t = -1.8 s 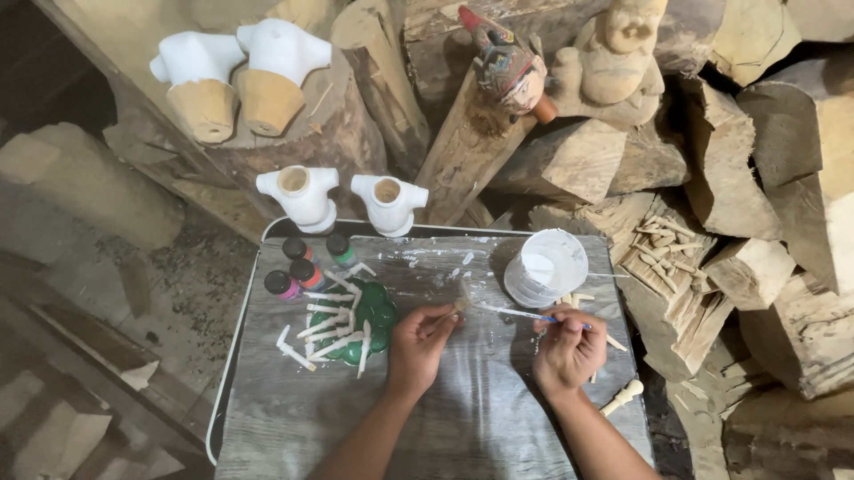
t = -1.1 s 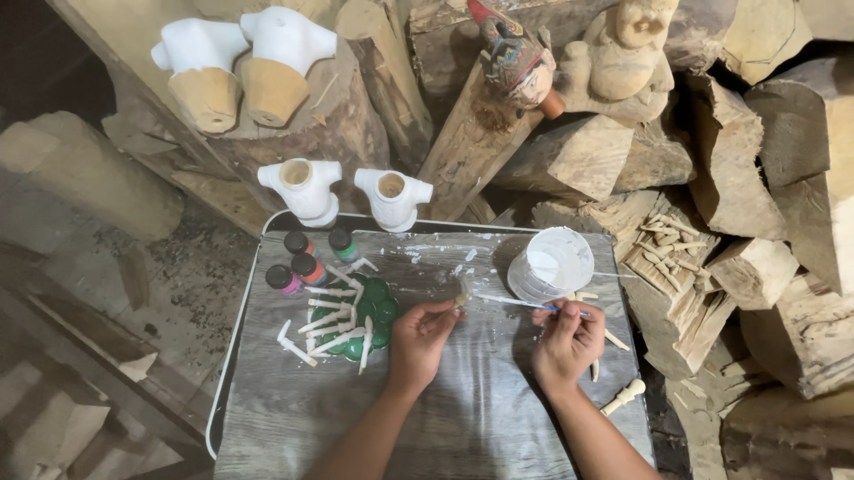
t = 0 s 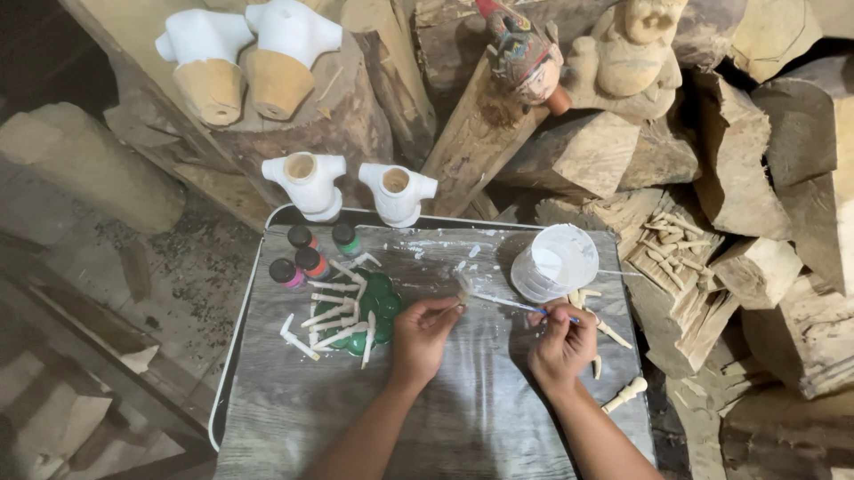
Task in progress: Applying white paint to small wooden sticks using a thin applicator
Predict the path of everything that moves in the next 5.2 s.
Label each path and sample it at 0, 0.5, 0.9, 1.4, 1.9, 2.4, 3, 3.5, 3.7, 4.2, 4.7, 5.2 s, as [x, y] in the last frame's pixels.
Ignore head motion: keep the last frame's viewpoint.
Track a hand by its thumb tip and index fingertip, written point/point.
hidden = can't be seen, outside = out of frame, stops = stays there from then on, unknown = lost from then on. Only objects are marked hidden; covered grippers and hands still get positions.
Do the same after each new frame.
left hand: [464, 311]/[456, 302] [459, 308]/[453, 298] [457, 306]/[452, 298] [451, 303]/[450, 300] [446, 299]/[449, 301] [444, 299]/[449, 303] [444, 303]/[450, 307] [443, 302]/[449, 308] [443, 301]/[450, 311] [439, 299]/[450, 308] stops
right hand: [563, 311]/[553, 314] [570, 312]/[558, 315] [568, 312]/[554, 314] [562, 317]/[547, 316] [551, 314]/[539, 314] [554, 320]/[542, 318] [543, 325]/[536, 318] [547, 328]/[540, 321] [542, 331]/[534, 322] [549, 325]/[541, 319] [552, 327]/[545, 319] [544, 321]/[531, 316]

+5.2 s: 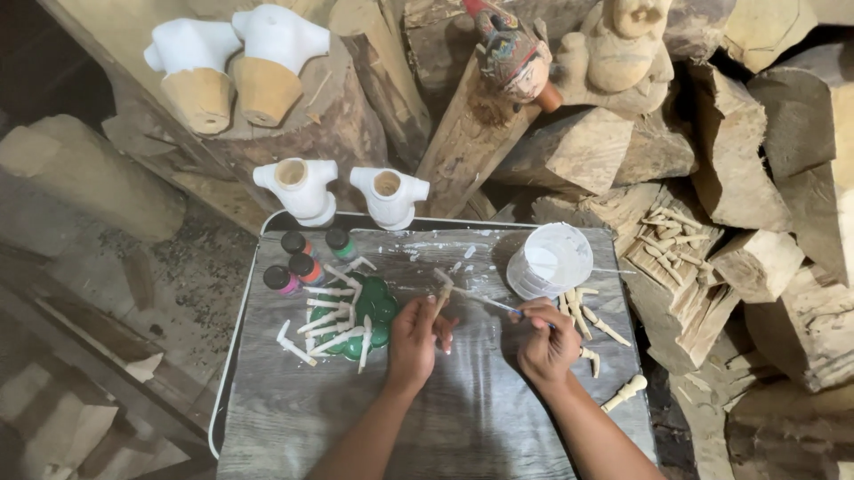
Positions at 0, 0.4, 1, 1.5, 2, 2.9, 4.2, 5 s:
right hand: [538, 322]/[525, 316] [539, 321]/[527, 317] [535, 326]/[522, 320] [539, 323]/[526, 317] [537, 335]/[527, 326] [527, 328]/[520, 324] [520, 338]/[516, 332] [519, 336]/[516, 330]

